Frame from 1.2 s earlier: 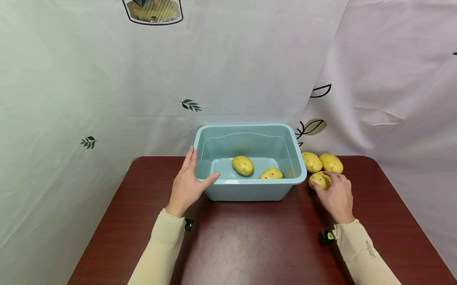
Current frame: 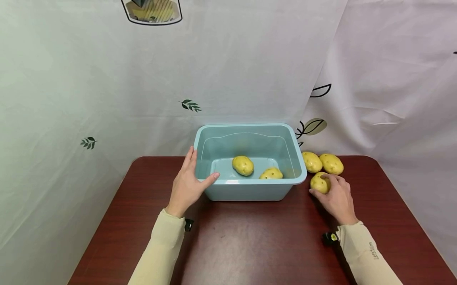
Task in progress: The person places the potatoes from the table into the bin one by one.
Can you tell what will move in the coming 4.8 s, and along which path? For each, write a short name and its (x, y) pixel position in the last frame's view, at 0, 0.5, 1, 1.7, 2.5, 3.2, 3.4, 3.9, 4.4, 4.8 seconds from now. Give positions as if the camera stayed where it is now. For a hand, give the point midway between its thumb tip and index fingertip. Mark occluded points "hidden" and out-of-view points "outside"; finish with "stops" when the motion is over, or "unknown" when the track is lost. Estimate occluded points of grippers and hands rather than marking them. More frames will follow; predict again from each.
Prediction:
right hand: (317, 185) (319, 183) (322, 184) (323, 186) (326, 185) (327, 184) (327, 183) (327, 182) stops

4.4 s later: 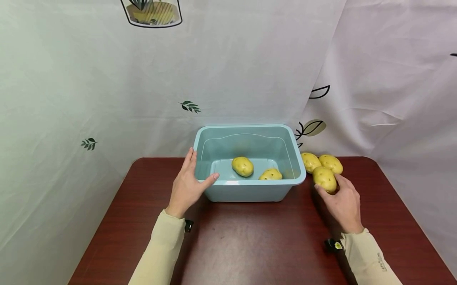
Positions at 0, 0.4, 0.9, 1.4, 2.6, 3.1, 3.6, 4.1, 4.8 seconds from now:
yellow potato: (325, 179) (326, 177) (326, 176) (325, 172) (327, 166) (324, 164) (319, 163) (312, 161) (304, 161)
right hand: (326, 181) (327, 179) (328, 178) (327, 174) (329, 167) (328, 166) (322, 165) (315, 164) (305, 162)

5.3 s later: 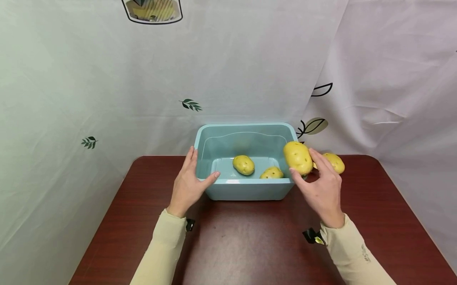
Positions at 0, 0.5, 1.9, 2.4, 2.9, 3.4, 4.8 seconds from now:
yellow potato: (298, 158) (293, 158) (287, 161) (279, 177) stops
right hand: (301, 160) (294, 158) (286, 162) (293, 161) (301, 160) (308, 161) (316, 160)

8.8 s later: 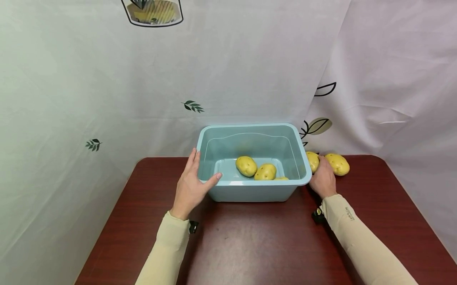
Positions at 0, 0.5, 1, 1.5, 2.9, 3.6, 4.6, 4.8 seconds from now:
yellow potato: (312, 162) (312, 162) (312, 164) (314, 164) (318, 163) (319, 161) (323, 156) (323, 154)
right hand: (313, 164) (313, 163) (313, 164) (316, 165) (321, 165) (321, 164) (325, 159) (326, 158)

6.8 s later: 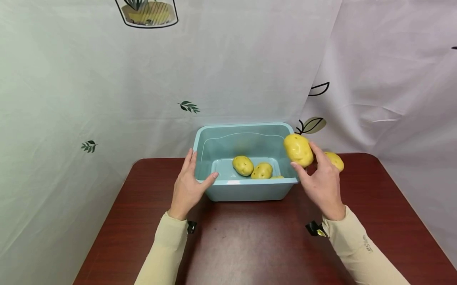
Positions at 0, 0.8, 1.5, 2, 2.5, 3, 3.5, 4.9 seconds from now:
yellow potato: (298, 150) (289, 152) (286, 156) (270, 163) stops
right hand: (300, 154) (290, 155) (287, 159) (291, 157) (299, 157) (308, 157) (317, 158) (337, 164)

